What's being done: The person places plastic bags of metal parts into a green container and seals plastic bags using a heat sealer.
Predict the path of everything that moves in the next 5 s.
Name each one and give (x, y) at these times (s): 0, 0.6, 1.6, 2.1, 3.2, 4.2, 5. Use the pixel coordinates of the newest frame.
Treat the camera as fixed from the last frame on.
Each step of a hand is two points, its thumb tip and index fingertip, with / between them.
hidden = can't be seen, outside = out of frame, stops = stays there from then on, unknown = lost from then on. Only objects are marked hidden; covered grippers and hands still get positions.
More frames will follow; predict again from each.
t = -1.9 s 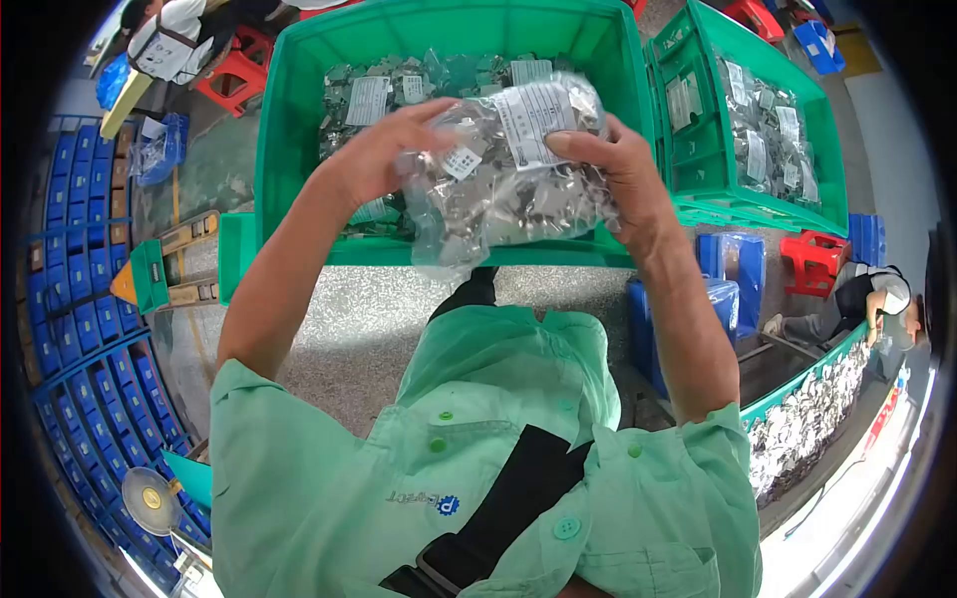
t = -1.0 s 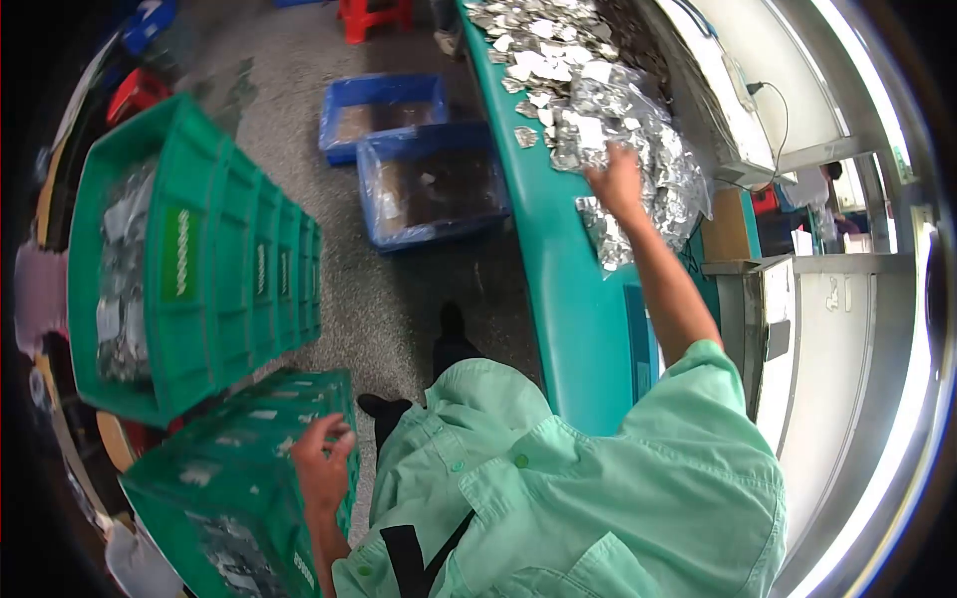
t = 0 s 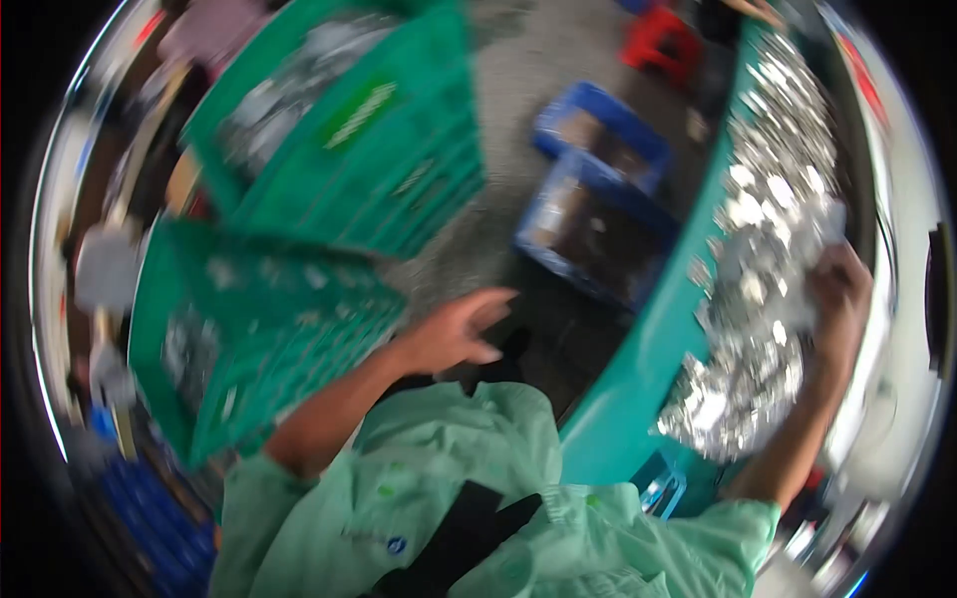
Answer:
clear bag of metal parts: (770, 277) (130, 402) hidden hidden hidden (149, 358) hidden
clear bag of metal parts: hidden hidden (737, 400) (770, 374) (641, 368) (155, 428) hidden
left hand: (492, 359)/(510, 292) (145, 409)/(140, 382) (257, 394)/(273, 364) (448, 355)/(449, 344) (575, 293)/(624, 311) (160, 411)/(153, 388) (510, 390)/(516, 378)
right hand: (822, 276)/(822, 275) (96, 344)/(90, 326) (535, 307)/(555, 288) (797, 377)/(812, 396) (600, 448)/(616, 454) (163, 405)/(166, 394) (705, 432)/(718, 439)

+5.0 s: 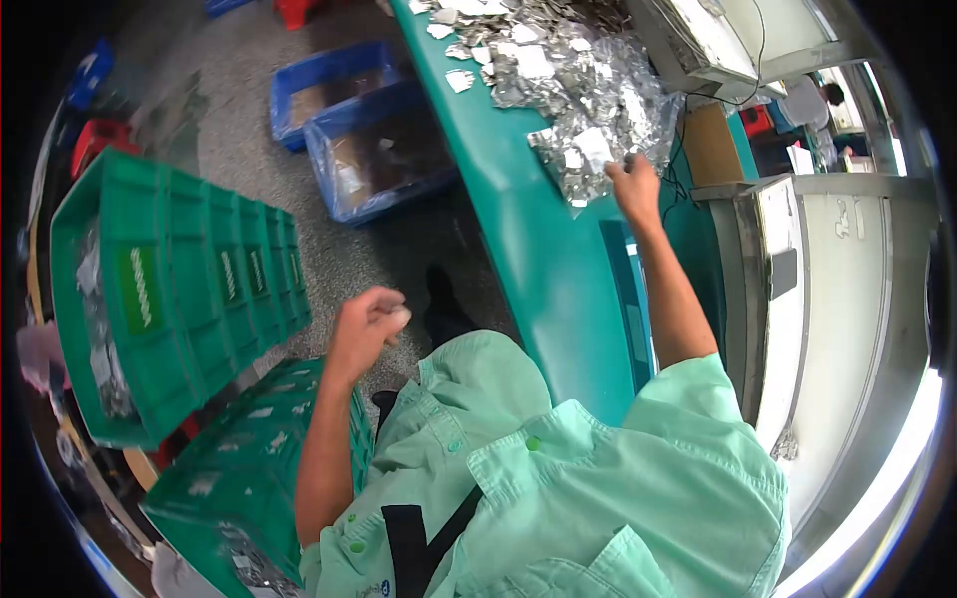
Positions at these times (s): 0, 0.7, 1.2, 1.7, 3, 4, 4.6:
clear bag of metal parts: (616, 108) (640, 110) (646, 93) (571, 115) (213, 560) hidden hidden
clear bag of metal parts: (583, 157) (583, 157) (583, 157) hidden hidden (591, 157) (534, 218)
left hand: (404, 316)/(402, 302) (642, 102)/(626, 75) (617, 104)/(601, 103) (520, 100)/(553, 101) (227, 557)/(223, 550) (575, 146)/(556, 122) (490, 184)/(469, 162)
right hand: (606, 165)/(627, 159) (663, 126)/(670, 144) (655, 118)/(659, 119) (639, 129)/(648, 124) (188, 537)/(172, 524) (628, 153)/(636, 162) (580, 207)/(597, 201)

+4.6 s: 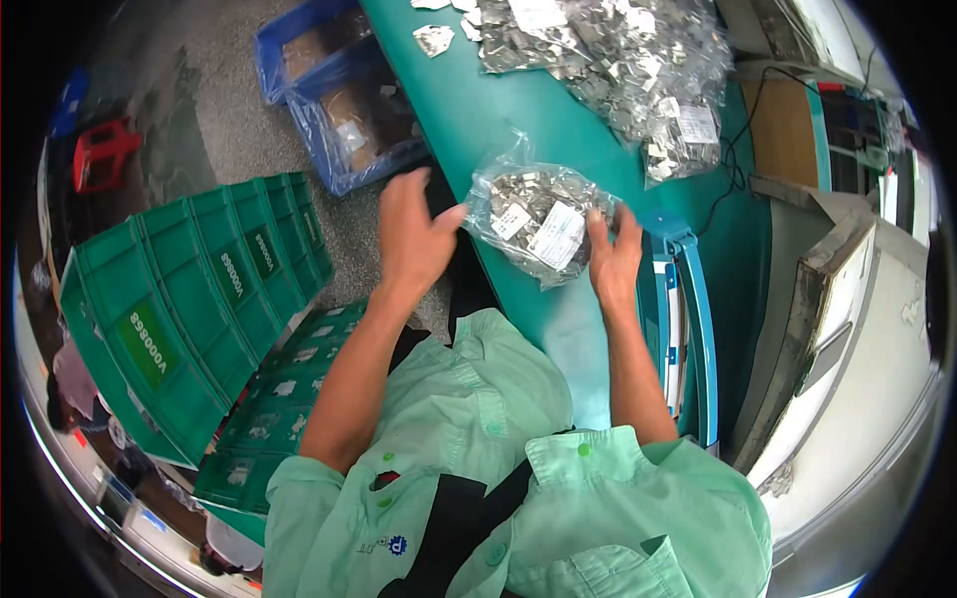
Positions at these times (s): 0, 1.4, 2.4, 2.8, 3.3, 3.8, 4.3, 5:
clear bag of metal parts: (538, 221) (284, 513) stops
green plastic crate: (455, 486) (455, 486) (455, 486) (455, 486) (455, 486) (455, 486) (465, 485) (442, 529)
left hand: (465, 207)/(436, 177) (297, 534)/(295, 527) (275, 572)/(269, 572) (391, 587)/(393, 585) (457, 569)/(462, 562) (477, 528)/(481, 523) (479, 509)/(477, 503) (455, 515)/(450, 510)
right hand: (597, 217)/(623, 204) (258, 527)/(250, 518) (241, 502)/(226, 488) (291, 583)/(287, 579) (412, 576)/(411, 574) (400, 491)/(398, 489) (437, 491)/(432, 485) (426, 542)/(424, 540)

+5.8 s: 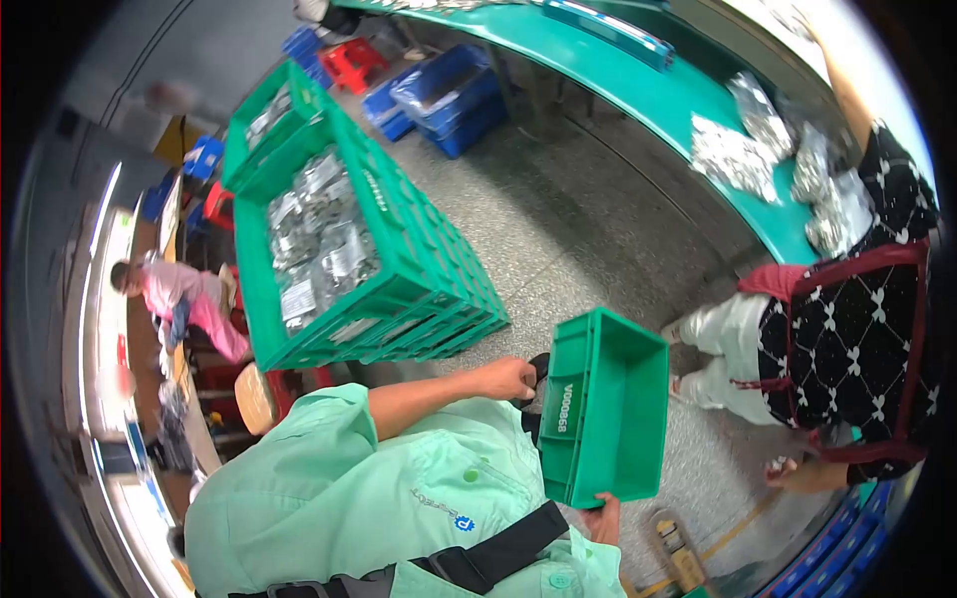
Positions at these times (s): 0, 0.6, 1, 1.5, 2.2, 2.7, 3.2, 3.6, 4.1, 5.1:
green plastic crate: (606, 407) (546, 155) (452, 92) (357, 41) (347, 28) (415, 69) (429, 78) (428, 76) (425, 89) (415, 58)
left hand: (530, 396)/(529, 386) (421, 266)/(448, 241) (379, 121)/(379, 121) (327, 41)/(313, 57) (309, 44)/(306, 43) (384, 82)/(383, 82) (400, 88)/(399, 91) (400, 84)/(398, 85) (389, 95)/(386, 94) outside
right hand: (597, 494)/(595, 484) (605, 242)/(598, 236) (552, 107)/(544, 109) (440, 65)/(437, 72) (391, 27)/(391, 35) (445, 63)/(447, 69) (452, 73)/(455, 78) (457, 78)/(463, 82) (443, 45)/(448, 54) outside

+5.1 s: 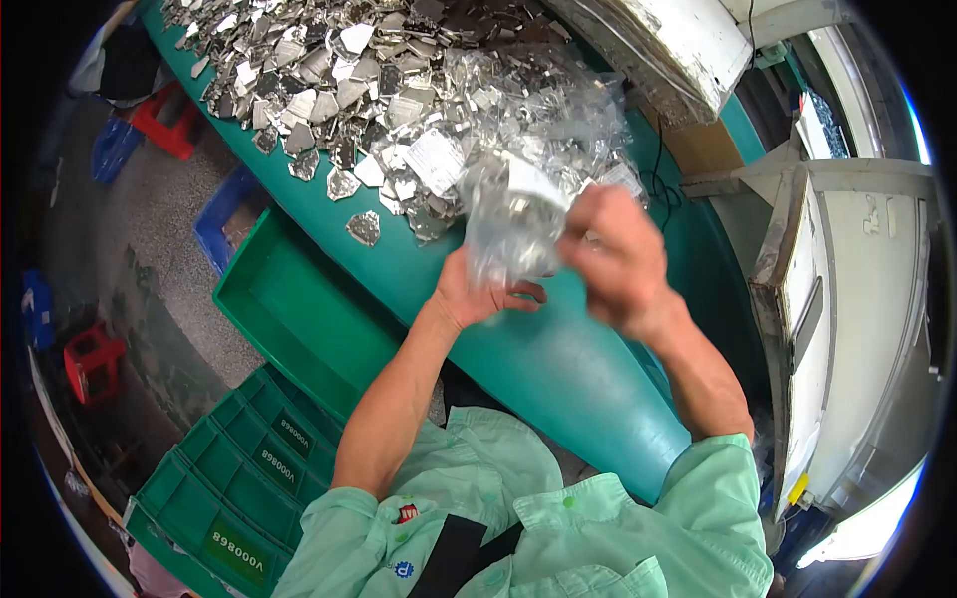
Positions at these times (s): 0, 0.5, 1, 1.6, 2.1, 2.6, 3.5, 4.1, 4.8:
clear bag of metal parts: (513, 221) (371, 382) (316, 335) (306, 260) stops
clear bag of metal parts: (431, 172) (431, 172) (431, 172) (431, 172) (445, 174) (437, 166) (428, 244) (298, 333) (275, 279)
flat shiny metal plate: (363, 227) (363, 227) (363, 227) (363, 227) (363, 227) (363, 227) (363, 227) (363, 227) (302, 301)
left hand: (488, 229)/(537, 243) (288, 365)/(328, 324) (297, 334)/(294, 312) (277, 248)/(275, 240) (431, 182)/(417, 187) (445, 169)/(444, 170) (406, 255)/(403, 232) (280, 317)/(278, 304) (313, 267)/(298, 241)
right hand: (577, 284)/(575, 255) (416, 445)/(413, 394) (345, 331)/(344, 324) (322, 347)/(318, 350) (488, 139)/(511, 133) (479, 154)/(489, 159) (498, 205)/(501, 198) (315, 344)/(318, 346) (340, 311)/(350, 309)

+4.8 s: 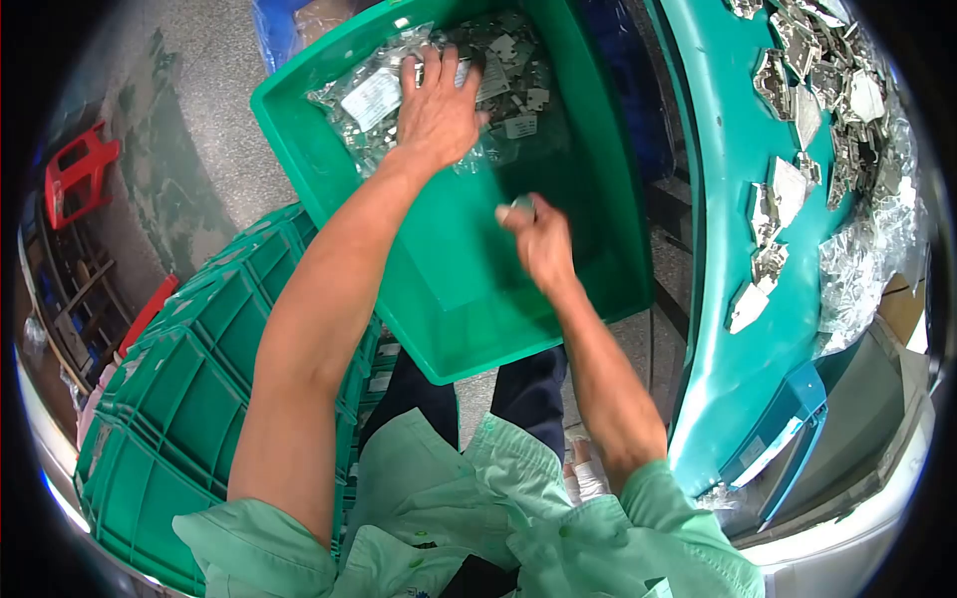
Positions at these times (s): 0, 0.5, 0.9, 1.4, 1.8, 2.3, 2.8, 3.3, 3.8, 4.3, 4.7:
clear bag of metal parts: (381, 102) (381, 121) (380, 132) stops
clear bag of metal parts: (898, 184) (898, 184) (898, 184) (869, 165) hidden (679, 418) (527, 246) (567, 241) stops
clear bag of metal parts: (862, 280) (862, 280) (862, 280) (862, 280) (862, 280) (862, 280) (862, 280) (862, 280) (866, 273) (785, 329) (568, 373)
bunch of loose metal plates: (773, 232) (773, 232) (837, 136) (837, 183) (837, 183) (837, 183) (837, 183) (837, 183) (837, 183) hidden hidden
left hand: (483, 115)/(481, 59) (503, 157)/(506, 93) (788, 142)/(826, 58) (827, 139)/(849, 71) (837, 312)/(900, 244) (617, 438)/(644, 382) (511, 249)/(515, 207) (507, 264)/(490, 240) (861, 295)/(883, 241) (753, 312)/(770, 303) (523, 371)/(559, 360)
right hand: (503, 212)/(516, 213) (825, 244)/(878, 216) (838, 163)/(845, 140) (918, 227)/(915, 239) unknown

